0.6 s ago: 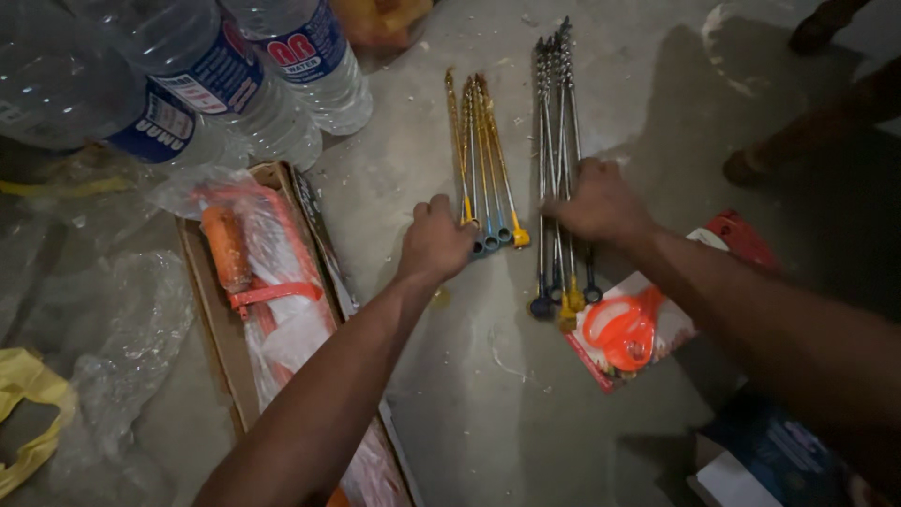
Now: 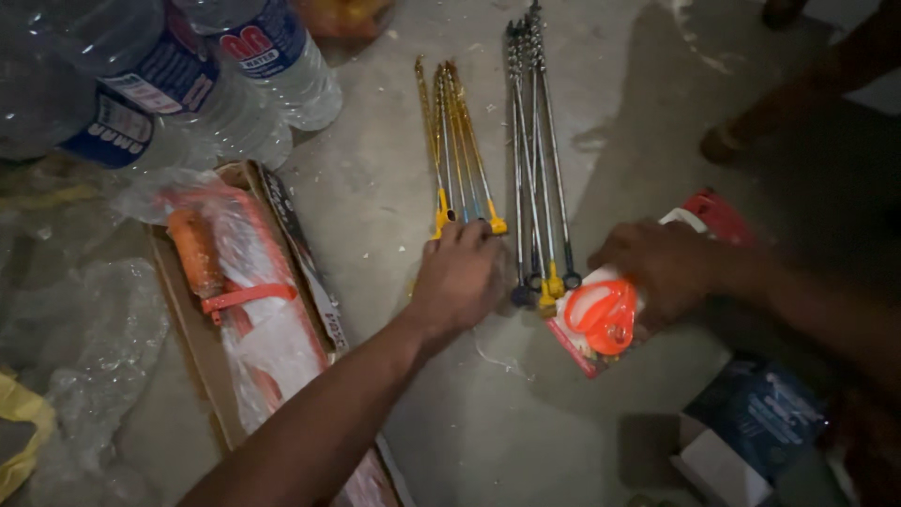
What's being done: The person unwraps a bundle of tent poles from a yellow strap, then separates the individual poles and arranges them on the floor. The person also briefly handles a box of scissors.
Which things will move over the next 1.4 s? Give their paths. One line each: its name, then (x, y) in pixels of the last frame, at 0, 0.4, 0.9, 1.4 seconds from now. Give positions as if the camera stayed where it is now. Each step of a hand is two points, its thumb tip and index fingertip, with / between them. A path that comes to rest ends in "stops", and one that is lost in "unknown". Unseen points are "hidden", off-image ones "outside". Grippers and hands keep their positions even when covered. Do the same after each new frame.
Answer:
packaged orange-handled scissors: (645, 286) (647, 331) (517, 214) (449, 173)
left hand: (494, 274)/(501, 249) (503, 283)/(500, 264) (466, 198)/(469, 177) (429, 198)/(431, 193)
right hand: (640, 319)/(592, 262) (623, 338)/(604, 304) (536, 214)/(521, 165) (515, 218)/(501, 194)

